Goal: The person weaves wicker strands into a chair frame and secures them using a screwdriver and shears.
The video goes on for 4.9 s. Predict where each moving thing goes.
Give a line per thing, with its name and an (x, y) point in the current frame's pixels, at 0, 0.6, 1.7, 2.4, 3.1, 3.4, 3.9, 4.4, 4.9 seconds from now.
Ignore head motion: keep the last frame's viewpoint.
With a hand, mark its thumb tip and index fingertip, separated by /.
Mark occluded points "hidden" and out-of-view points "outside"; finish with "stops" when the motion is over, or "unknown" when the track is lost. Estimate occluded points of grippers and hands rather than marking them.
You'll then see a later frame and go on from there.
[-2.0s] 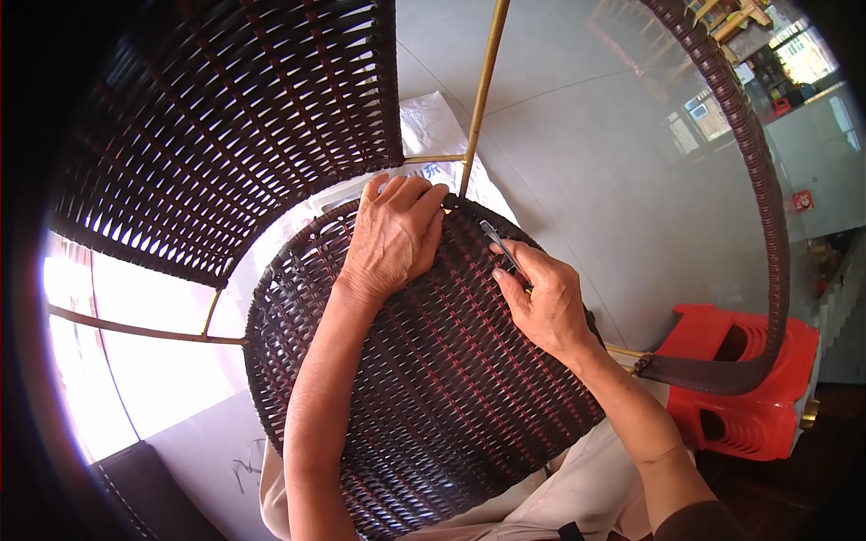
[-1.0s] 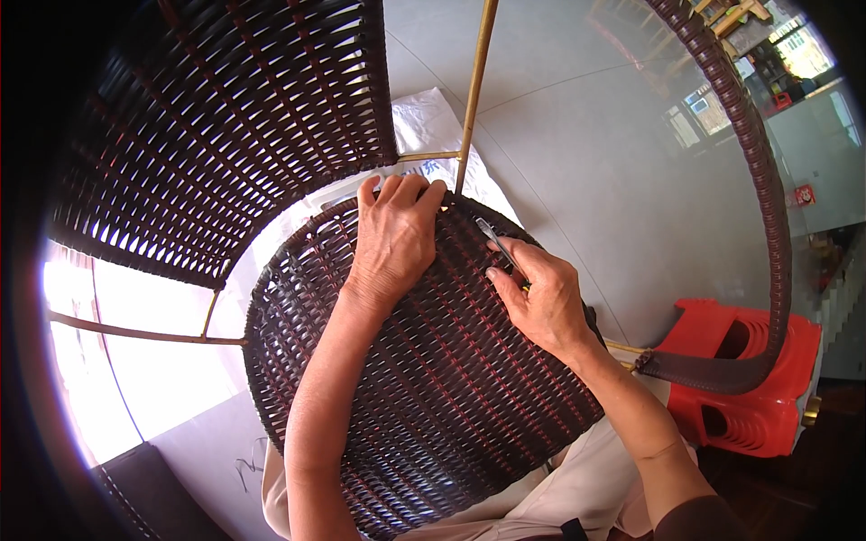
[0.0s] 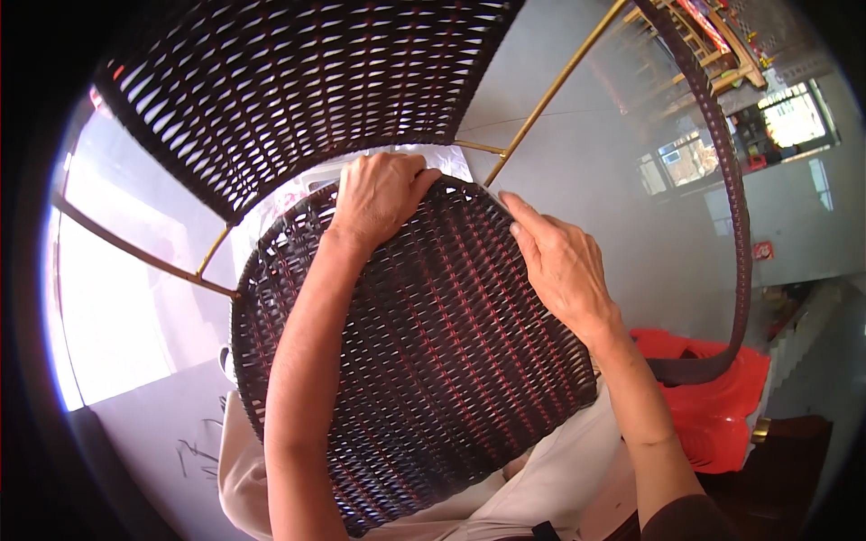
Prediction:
screwdriver with yellow and black handle: (509, 212) (477, 188) (483, 185) (474, 195) (496, 195) (484, 190) (484, 200) stops
left hand: (435, 171)/(408, 179) (444, 170)/(389, 177) (445, 168)/(393, 177) (441, 175)/(423, 160) (458, 189)/(450, 173) (458, 189)/(449, 173) (454, 184)/(445, 175) (452, 184)/(440, 180) (453, 185)/(440, 180)
right hand: (520, 228)/(511, 197) (514, 213)/(493, 188) (514, 218)/(493, 192) (514, 231)/(488, 197) (521, 211)/(495, 191) (521, 209)/(498, 188) (529, 230)/(501, 200) (530, 242)/(499, 206) (532, 240)/(501, 205)

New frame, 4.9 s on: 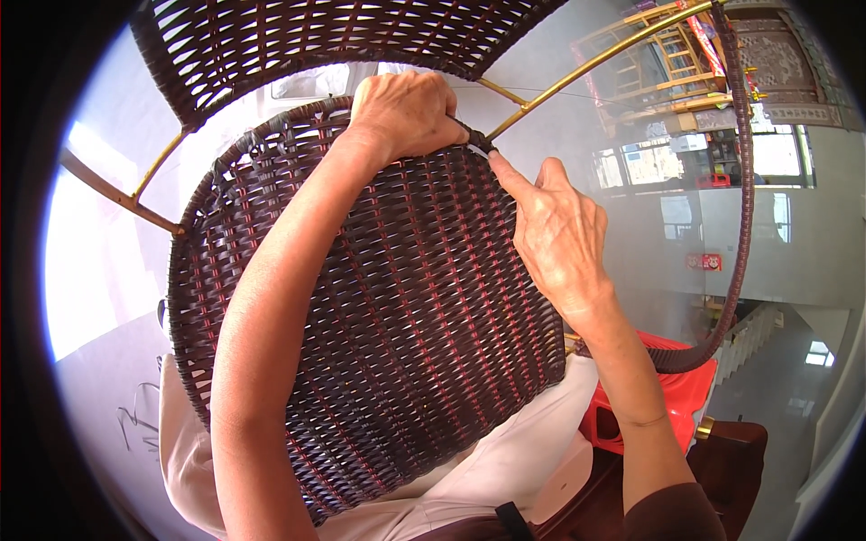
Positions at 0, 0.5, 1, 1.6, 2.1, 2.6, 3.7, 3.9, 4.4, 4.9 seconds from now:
screwdriver with yellow and black handle: (483, 154) (502, 165) (491, 170) (477, 153) stops
right hand: (529, 206)/(503, 163) (510, 198)/(498, 156) (491, 195)/(495, 159) (495, 191)/(491, 159) (486, 200)/(485, 158) (511, 210)/(498, 162) (500, 208)/(487, 160) (492, 212)/(486, 159) (488, 206)/(485, 156) (499, 206)/(489, 164)

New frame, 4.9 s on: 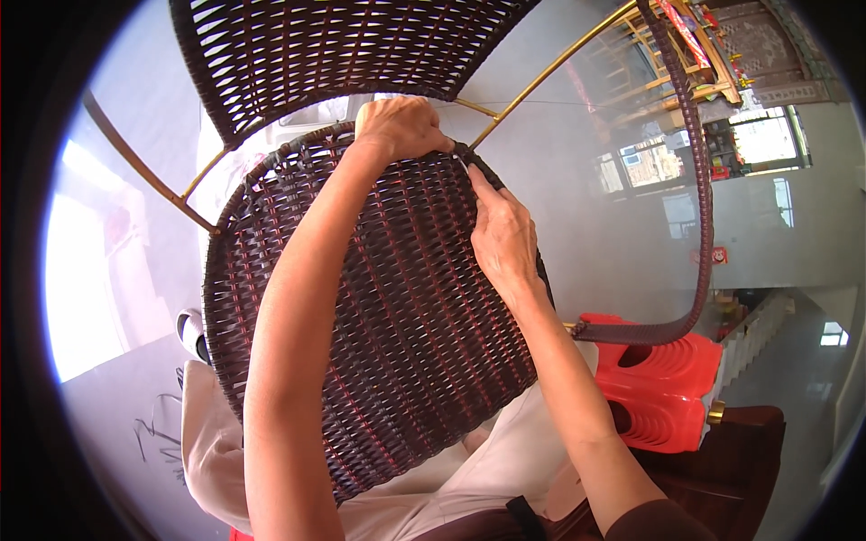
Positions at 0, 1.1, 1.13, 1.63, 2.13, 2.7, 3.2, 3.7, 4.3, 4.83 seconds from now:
dark brown wicker chair with gold frame: (382, 264) (382, 269) (382, 269) (382, 268) (382, 270) (384, 270) (391, 266) (373, 261) (367, 275) (377, 278)
screwdriver with yellow and black handle: (464, 165) (460, 165) (460, 165) (459, 165) (458, 164) (455, 160) (486, 192) (465, 191) (456, 214) (460, 218)
left hand: (448, 149)/(427, 138) (447, 147)/(428, 136) (447, 147)/(428, 136) (447, 147)/(426, 136) (445, 146)/(422, 136) (445, 143)/(425, 135) (435, 151)/(433, 135) (556, 340)/(553, 344) outside outside
right hand: (487, 206)/(475, 170) (484, 213)/(476, 165) (484, 213)/(476, 165) (483, 210)/(475, 166) (478, 214)/(475, 166) (472, 208)/(471, 161) (501, 232)/(499, 189) (473, 218)/(481, 193) (468, 227)/(472, 215) (469, 225)/(471, 217)

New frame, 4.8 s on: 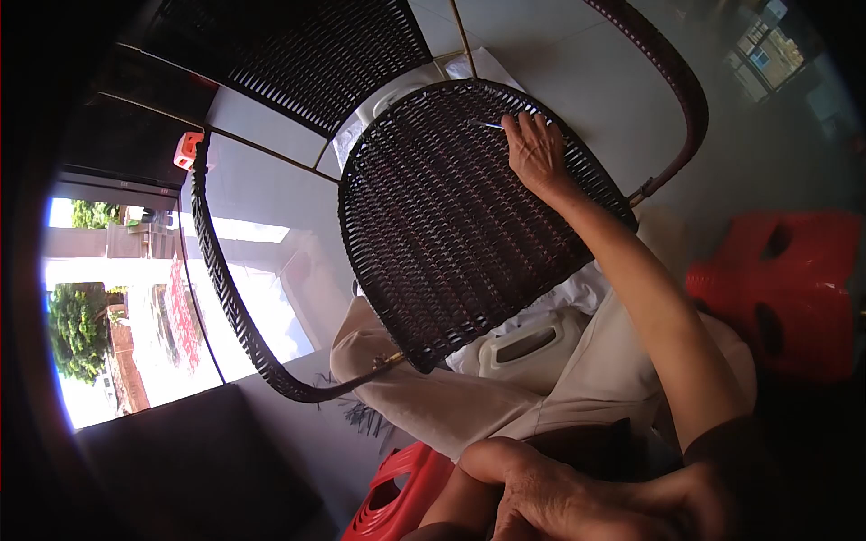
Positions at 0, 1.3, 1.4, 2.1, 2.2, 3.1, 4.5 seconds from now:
dark brown wicker chair with gold frame: (457, 189) (452, 193) (454, 190) (447, 168) (455, 171) (441, 177) (449, 189)
screwdriver with yellow and black handle: (498, 127) (488, 128) (489, 127) (486, 155) stops
left hand: outside (306, 358)/(289, 325) (312, 314)/(295, 279) (415, 133)/(399, 115) unknown
right hand: (512, 130)/(511, 125) (512, 133)/(510, 129) (508, 136)/(507, 131) (498, 91)/(490, 83) (487, 83)/(480, 78) (456, 84)/(467, 80) (476, 71)/(471, 77)

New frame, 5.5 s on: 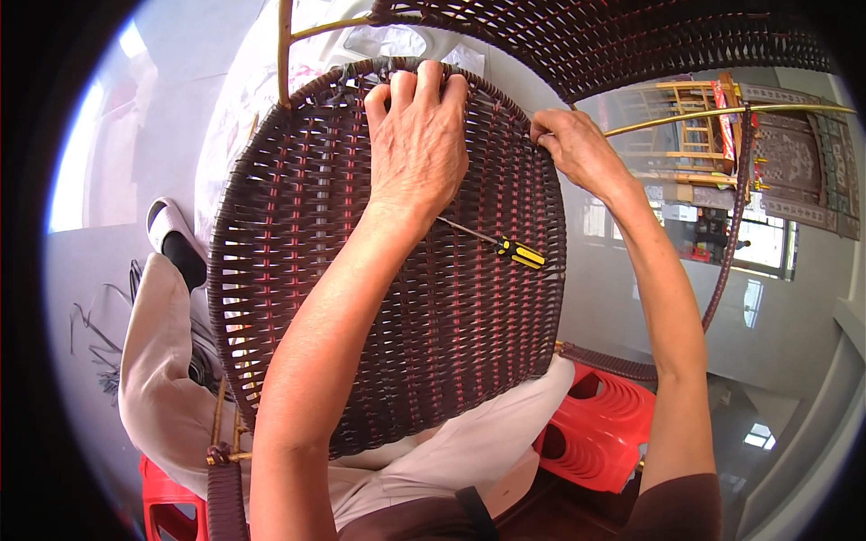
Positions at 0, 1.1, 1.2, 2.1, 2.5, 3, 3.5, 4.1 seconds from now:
dark brown wicker chair with gold frame: (395, 223) (394, 217) (393, 217) (397, 217) (412, 218) (400, 220) (404, 215) (411, 216)
right hand: (544, 137)/(541, 137) (548, 136)/(538, 136) (548, 135)/(540, 135) (579, 172)/(579, 160) (533, 137)/(534, 131) (534, 142)/(530, 141) (526, 143)/(525, 140) (528, 151)/(543, 138)

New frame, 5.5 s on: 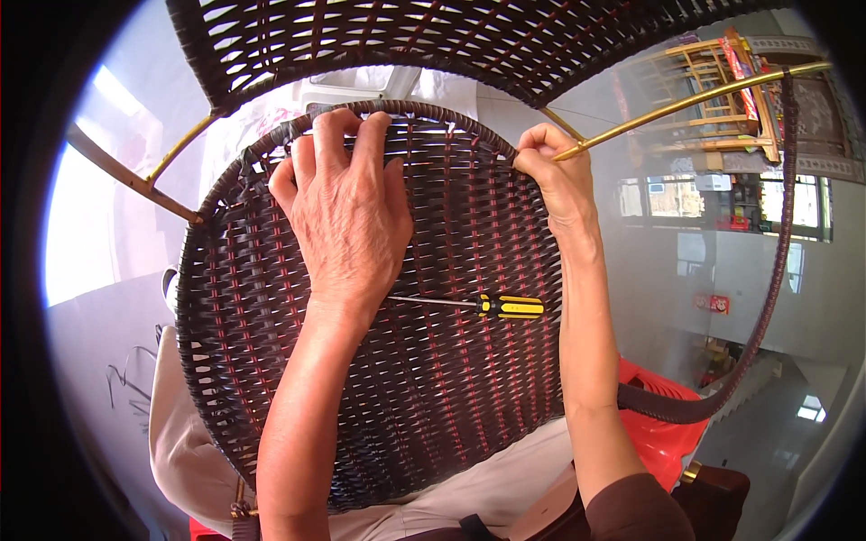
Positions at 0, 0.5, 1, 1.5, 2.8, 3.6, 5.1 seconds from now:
dark brown wicker chair with gold frame: (379, 275) (375, 270) (376, 270) (385, 269) (400, 266) (409, 261) hidden
screwdriver with yellow and black handle: (478, 304) (478, 304) (478, 304) (478, 304) (468, 291) (460, 228) (435, 194)
left hand: (386, 163)/(382, 120) (444, 205)/(476, 163) (485, 225)/(510, 171) (493, 229)/(514, 169) (506, 325)/(504, 281) (437, 264)/(438, 222) (415, 211)/(430, 170)
right hand: (514, 154)/(521, 158) (506, 150)/(514, 150) (516, 148)/(526, 152) (520, 156)/(514, 150) (498, 143)/(512, 138) (501, 145)/(515, 142) unknown

